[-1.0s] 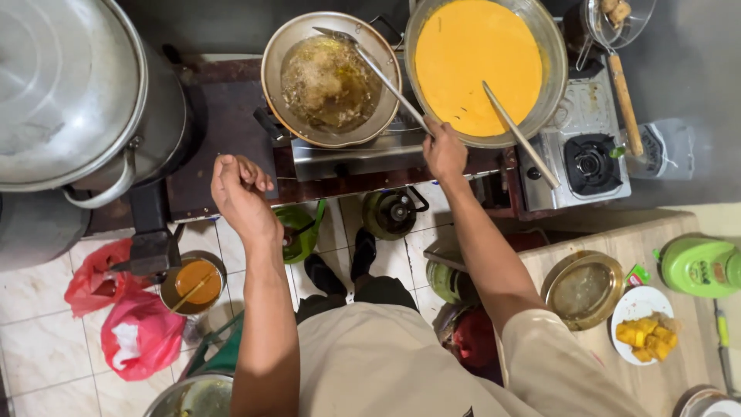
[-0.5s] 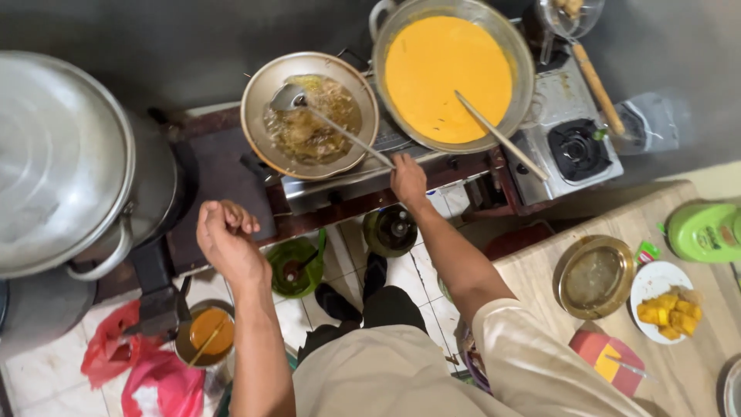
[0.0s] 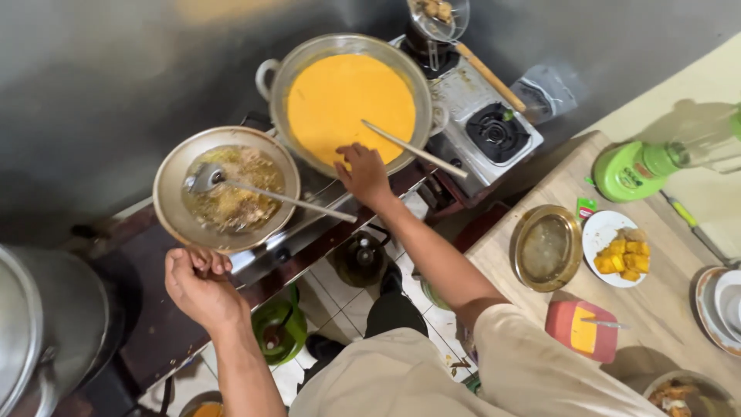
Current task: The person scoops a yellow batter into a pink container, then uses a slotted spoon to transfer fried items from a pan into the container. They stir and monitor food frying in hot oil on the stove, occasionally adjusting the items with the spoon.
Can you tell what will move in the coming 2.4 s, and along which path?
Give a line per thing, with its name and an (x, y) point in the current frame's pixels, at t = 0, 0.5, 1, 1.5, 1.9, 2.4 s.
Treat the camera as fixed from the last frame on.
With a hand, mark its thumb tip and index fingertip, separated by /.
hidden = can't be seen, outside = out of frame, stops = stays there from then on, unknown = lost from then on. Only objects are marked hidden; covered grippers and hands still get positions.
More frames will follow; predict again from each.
wire skimmer with wooden handle: (463, 51) (463, 51) (429, 69) (436, 69) (464, 61) (466, 54)
small mesh strainer with wire handle: (432, 44) (432, 44) (432, 44) (432, 44) (432, 44) (414, 28)
left hand: (175, 248)/(195, 264) (309, 163)/(315, 176) (378, 146)/(379, 153) (424, 105)/(416, 102) (400, 104)/(381, 85) (394, 74)/(389, 80)
right hand: (337, 163)/(339, 150) (459, 82)/(463, 80) (463, 118)/(469, 118) (467, 116)/(469, 120) (487, 104)/(489, 107) (488, 94)/(490, 100)

